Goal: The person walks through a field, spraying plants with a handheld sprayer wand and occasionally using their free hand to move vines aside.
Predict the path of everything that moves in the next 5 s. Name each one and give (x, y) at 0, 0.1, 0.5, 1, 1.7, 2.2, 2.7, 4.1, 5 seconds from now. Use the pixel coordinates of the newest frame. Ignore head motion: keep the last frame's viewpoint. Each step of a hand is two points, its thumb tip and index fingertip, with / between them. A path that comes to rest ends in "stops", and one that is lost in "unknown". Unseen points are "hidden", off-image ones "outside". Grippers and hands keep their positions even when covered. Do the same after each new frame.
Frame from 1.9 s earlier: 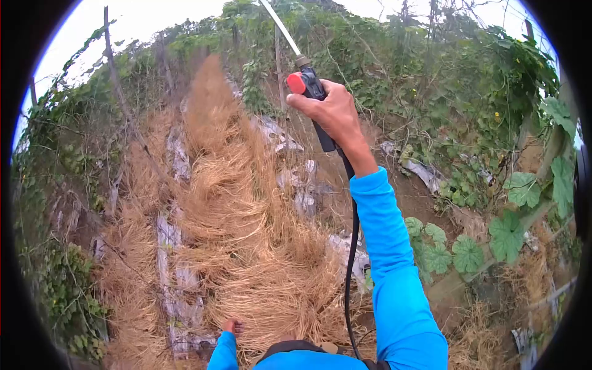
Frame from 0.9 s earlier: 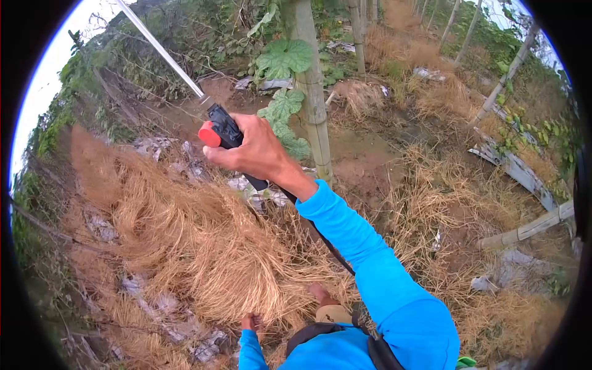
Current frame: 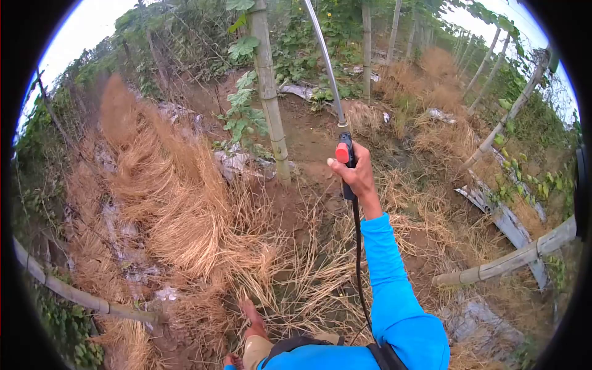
sprayer wand with black and red handle: (345, 141) (371, 141) (421, 164) (457, 244) (534, 275) (544, 290) hidden hidden hidden
left hand: (229, 354)/(235, 356) (237, 357)/(243, 358) (244, 355)/(249, 357) outside outside outside outside outside unknown
right hand: (329, 162)/(341, 157) (357, 163)/(365, 161) (412, 186)/(412, 182) (449, 274)/(443, 261) (527, 293)/(532, 279) (537, 306)/(539, 297) unknown

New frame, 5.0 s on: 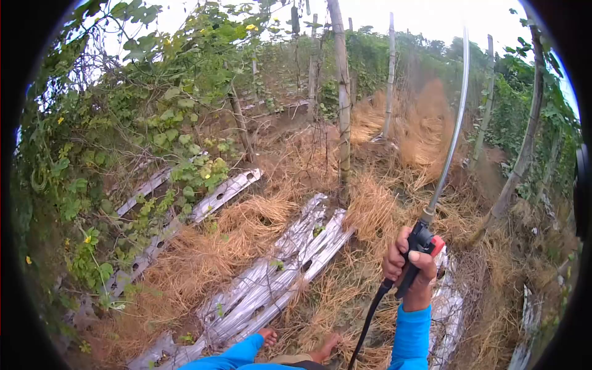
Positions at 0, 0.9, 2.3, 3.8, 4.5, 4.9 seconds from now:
sprayer wand with black and red handle: (422, 231) (57, 217) hidden hidden hidden hidden
left hand: (276, 333)/(277, 336) (209, 352)/(210, 355) outside unknown
right hand: (416, 253)/(407, 249) (45, 263)/(78, 265) unknown

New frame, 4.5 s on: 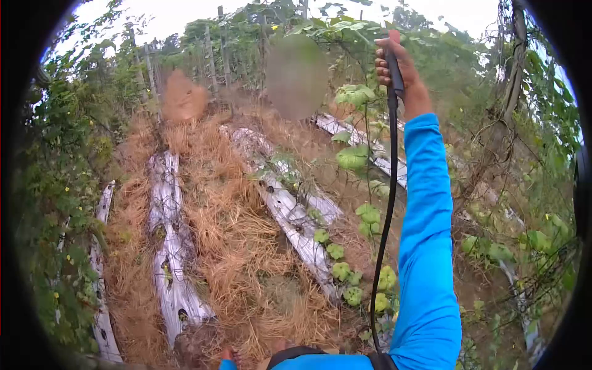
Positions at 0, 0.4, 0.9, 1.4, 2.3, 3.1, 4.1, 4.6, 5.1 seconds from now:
sprayer wand with black and red handle: (388, 39) (418, 77) (461, 194) hidden hidden hidden hidden hidden hidden
left hand: (224, 343)/(235, 350) outside outside outside outside unknown
right hand: (379, 40)/(384, 53) (409, 93)/(412, 101) (448, 212)/(445, 211) unknown

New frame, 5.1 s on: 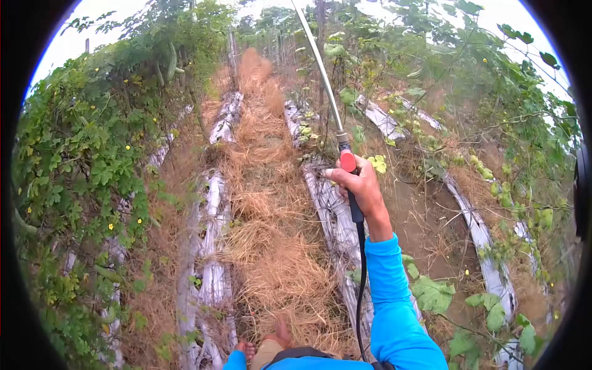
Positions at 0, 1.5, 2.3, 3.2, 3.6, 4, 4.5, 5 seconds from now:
left hand: (247, 342)/(251, 345) outside outside unknown

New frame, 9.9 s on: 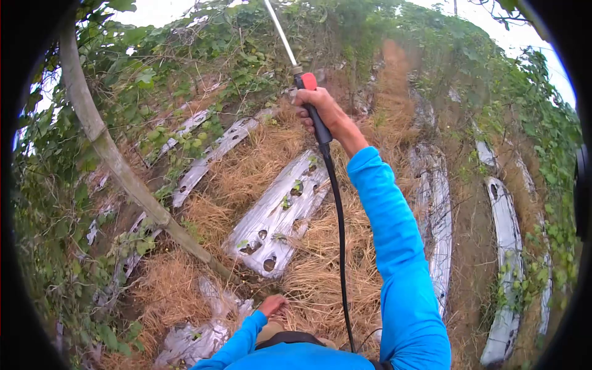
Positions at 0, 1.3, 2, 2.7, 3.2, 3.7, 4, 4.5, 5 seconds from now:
left hand: (284, 299)/(287, 303) outside outside outside outside unknown
right hand: (295, 99)/(299, 104) outside unknown

